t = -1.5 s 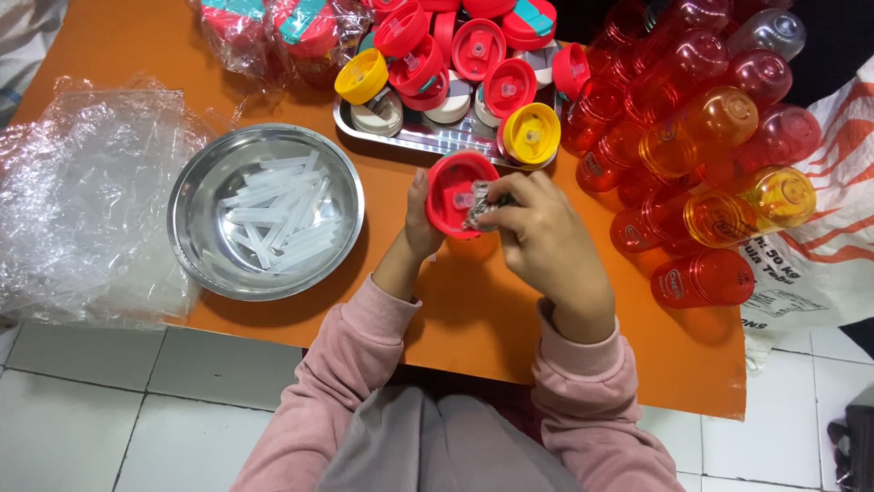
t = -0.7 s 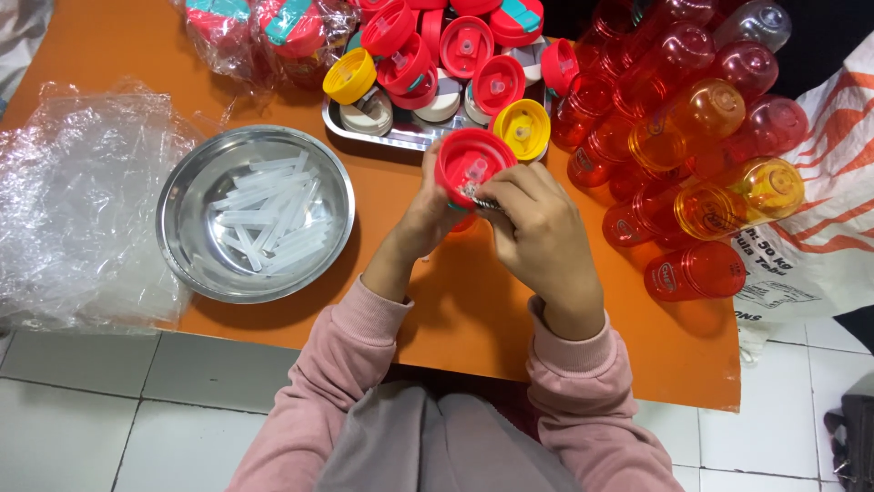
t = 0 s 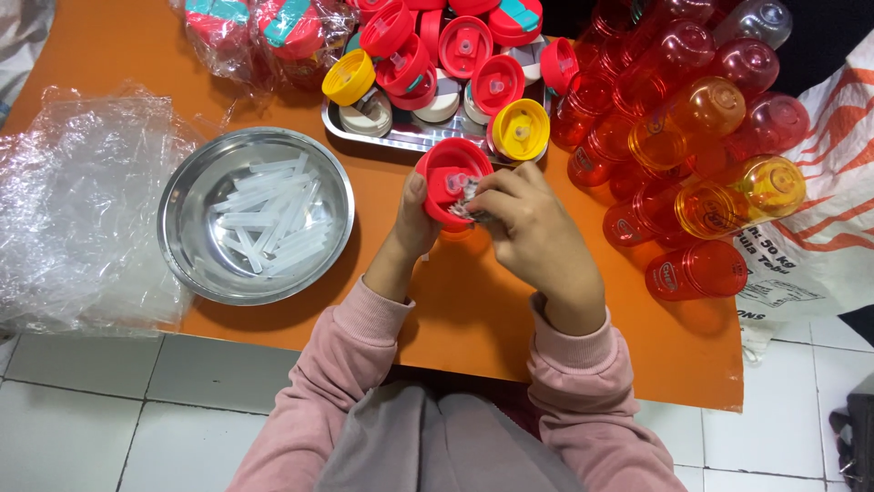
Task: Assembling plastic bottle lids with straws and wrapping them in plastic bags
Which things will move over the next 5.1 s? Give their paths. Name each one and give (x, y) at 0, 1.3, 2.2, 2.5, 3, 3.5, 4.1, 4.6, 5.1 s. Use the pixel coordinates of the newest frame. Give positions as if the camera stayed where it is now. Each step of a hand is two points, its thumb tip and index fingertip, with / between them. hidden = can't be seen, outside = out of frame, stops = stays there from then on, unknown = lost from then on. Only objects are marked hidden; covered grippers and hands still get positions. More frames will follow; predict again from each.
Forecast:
red bottle lid with teal tab: (455, 183) (462, 190) (456, 187) (459, 190) (445, 167) (461, 192) (462, 174) (434, 155) (446, 168)
patterned grey-white wiping cloth: (468, 202) (482, 201) (462, 214) (488, 174) (483, 195) (484, 188) (489, 195) (454, 189) (466, 198)
left hand: (418, 178)/(458, 153) (423, 196)/(452, 145) (423, 191)/(442, 144) (427, 198)/(452, 147) (411, 194)/(430, 123) (464, 229)/(453, 127) (471, 229)/(438, 122) (438, 190)/(417, 117) (444, 206)/(449, 132)
right hand: (480, 215)/(473, 214) (512, 198)/(498, 216) (491, 224)/(466, 224) (515, 189)/(485, 187) (482, 177)/(474, 146) (489, 177)/(486, 162) (490, 160)/(485, 133) (442, 184)/(436, 163) (466, 178)/(457, 161)

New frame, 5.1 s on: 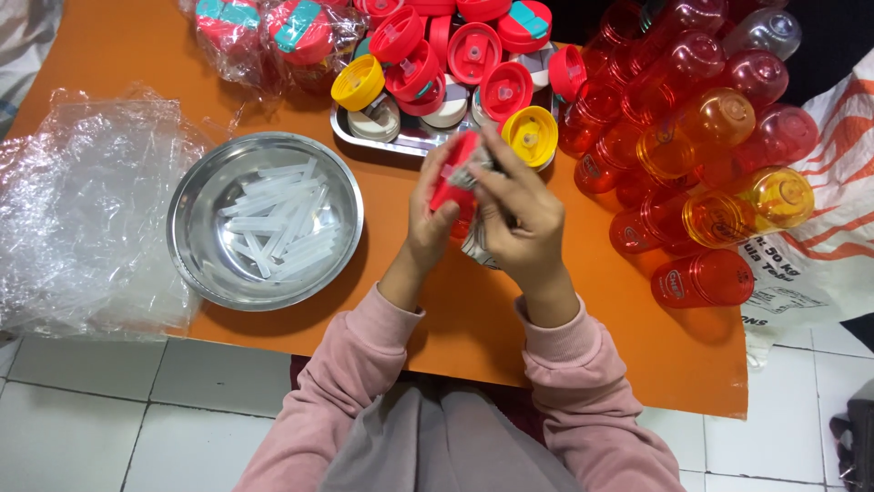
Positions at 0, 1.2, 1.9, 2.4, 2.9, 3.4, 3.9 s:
patterned grey-white wiping cloth: (477, 205) (501, 195) (479, 202) (467, 179) (482, 202) (451, 182) (470, 208)
left hand: (453, 212)/(457, 137) (485, 216)/(479, 117) (489, 216)/(449, 128) (472, 192)/(445, 122) (468, 209)/(459, 126) (464, 194)/(438, 121) (451, 192)/(454, 134)
right hand: (477, 184)/(468, 168) (499, 173)/(494, 155) (477, 181)/(474, 162) (463, 173)/(462, 158) (475, 162)/(473, 149) (444, 188)/(441, 180) (459, 171)/(457, 161)

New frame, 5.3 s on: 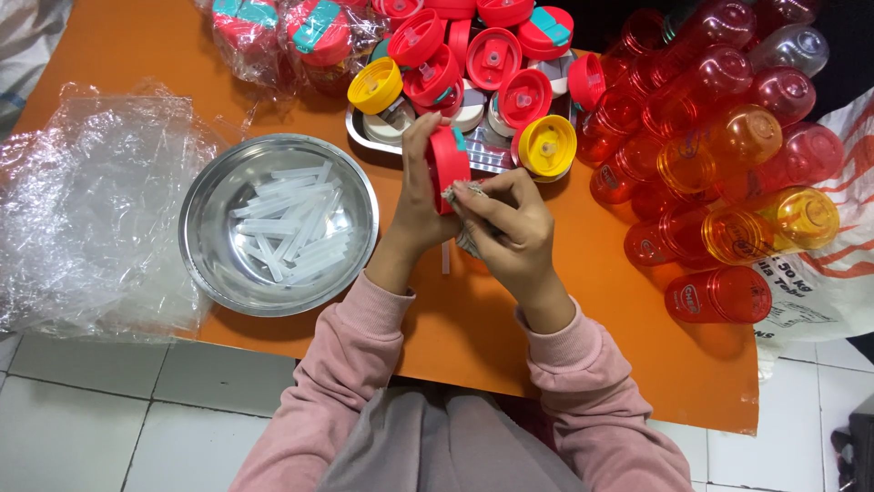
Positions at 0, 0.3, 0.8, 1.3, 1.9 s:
red bottle lid with teal tab: (449, 167) (471, 191) (472, 187) (459, 170) (460, 178)
patterned grey-white wiping cloth: (467, 217) (494, 233) (492, 230) (460, 215) (485, 222)
left hand: (467, 191)/(438, 117) (483, 198)/(485, 144) (479, 196)/(488, 139) (485, 196)/(458, 122) (493, 207)/(449, 123)
right hand: (459, 199)/(455, 188) (492, 179)/(493, 163) (489, 183)/(489, 165) (462, 203)/(451, 193) (472, 198)/(468, 184)

